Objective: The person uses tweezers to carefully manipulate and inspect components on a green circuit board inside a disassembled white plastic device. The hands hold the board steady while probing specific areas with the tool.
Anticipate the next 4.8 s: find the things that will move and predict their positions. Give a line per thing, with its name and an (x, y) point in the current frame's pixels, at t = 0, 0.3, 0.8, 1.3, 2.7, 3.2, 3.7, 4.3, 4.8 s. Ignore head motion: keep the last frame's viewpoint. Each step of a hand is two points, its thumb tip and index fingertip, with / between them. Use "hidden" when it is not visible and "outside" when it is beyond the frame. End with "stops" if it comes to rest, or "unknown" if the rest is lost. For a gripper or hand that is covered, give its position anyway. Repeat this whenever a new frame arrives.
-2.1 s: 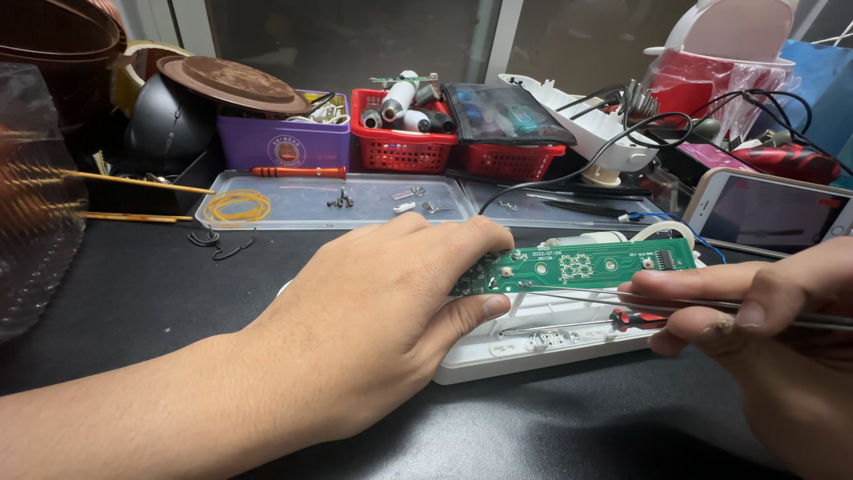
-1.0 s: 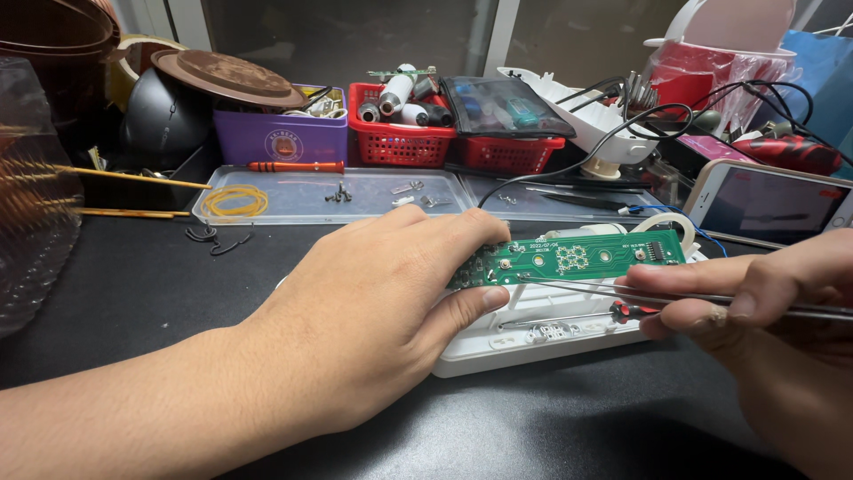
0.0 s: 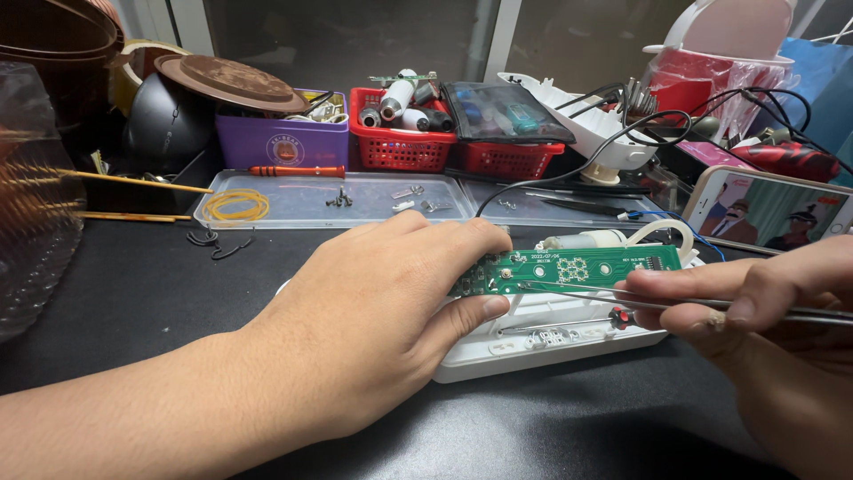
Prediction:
green circuit board: (566, 269) (567, 273) (569, 274) (570, 277) (568, 288) stops
right hand: (682, 293)/(731, 311) (681, 296)/(719, 347) (672, 298)/(721, 333) (690, 295)/(710, 345) (670, 278)/(685, 311) (683, 278)/(733, 290) (688, 279)/(737, 288) (673, 281)/(707, 308) (679, 292)/(731, 288)

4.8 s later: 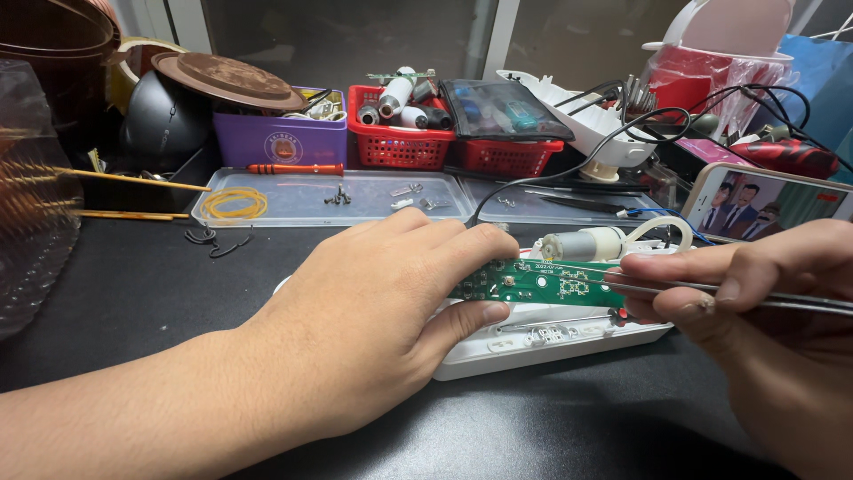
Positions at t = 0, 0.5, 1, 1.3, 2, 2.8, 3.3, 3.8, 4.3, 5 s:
long metal tweezers: (693, 291) (694, 291) (693, 290) (695, 290) (689, 303) (688, 312) (697, 315) (685, 318) (686, 319) (682, 310)
left hand: (501, 312)/(507, 264) (503, 313)/(509, 263) (502, 313)/(508, 266) (503, 312)/(508, 264) (502, 314)/(507, 267) (501, 314)/(506, 266) (501, 313)/(506, 265) (503, 313)/(508, 266) (501, 317)/(491, 259) (504, 319)/(481, 260)
right hand: (677, 289)/(730, 284) (673, 291)/(720, 292) (672, 290)/(723, 290) (673, 291)/(724, 288) (644, 294)/(637, 298) (645, 304)/(647, 337) (676, 315)/(736, 393) (650, 314)/(712, 338) (650, 306)/(644, 325) (658, 313)/(712, 313)

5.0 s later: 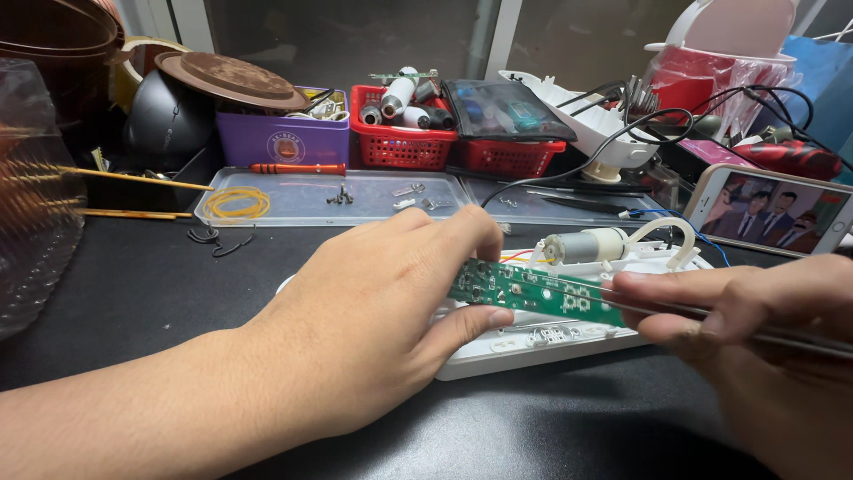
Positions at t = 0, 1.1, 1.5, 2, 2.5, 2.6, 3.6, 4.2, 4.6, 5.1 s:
left hand: (508, 320)/(485, 261) (508, 321)/(491, 265) (508, 323)/(493, 268) stops
right hand: (662, 315)/(717, 315) (666, 308)/(720, 311) (661, 308)/(718, 311) (654, 310)/(713, 330) (654, 317)/(712, 321) (653, 311)/(711, 324) (660, 303)/(711, 386) (653, 322)/(712, 314) (657, 331)/(717, 316) (649, 316)/(701, 340)

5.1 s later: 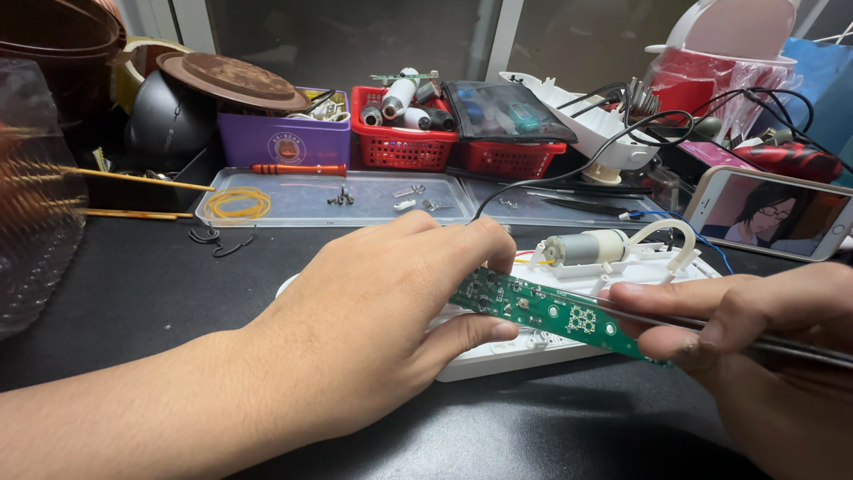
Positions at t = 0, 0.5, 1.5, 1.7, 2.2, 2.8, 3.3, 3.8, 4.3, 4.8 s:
long metal tweezers: (688, 323) (690, 330) (687, 321) (688, 324) (690, 334) (686, 334) (687, 332) (684, 335) (690, 341) (689, 344)
right hand: (651, 319)/(703, 343) (652, 313)/(707, 380) (656, 314)/(711, 341) (645, 310)/(646, 346) (656, 322)/(712, 406) (650, 340)/(712, 345) (659, 323)/(728, 412) (656, 331)/(711, 388) (661, 327)/(717, 416) (664, 346)/(722, 356)

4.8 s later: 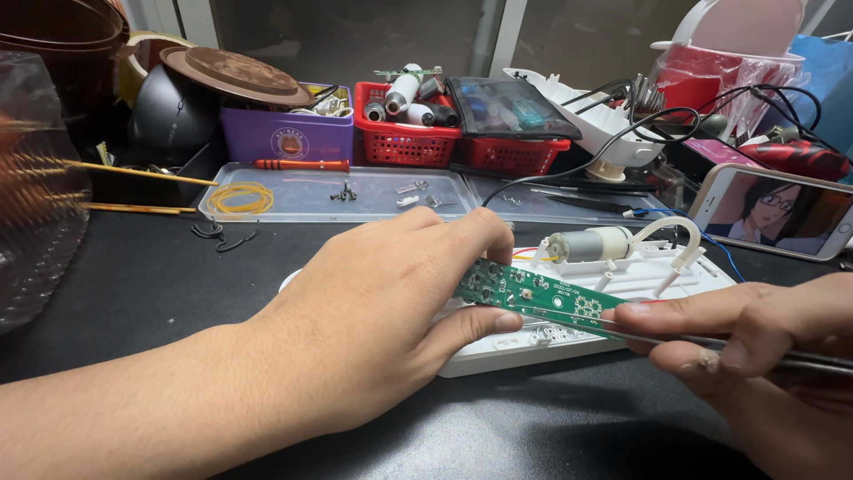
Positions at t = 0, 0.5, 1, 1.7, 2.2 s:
right hand: (668, 342)/(726, 353) (663, 339)/(728, 365) (669, 328)/(743, 420) (699, 320)/(772, 376) (713, 336)/(722, 378)

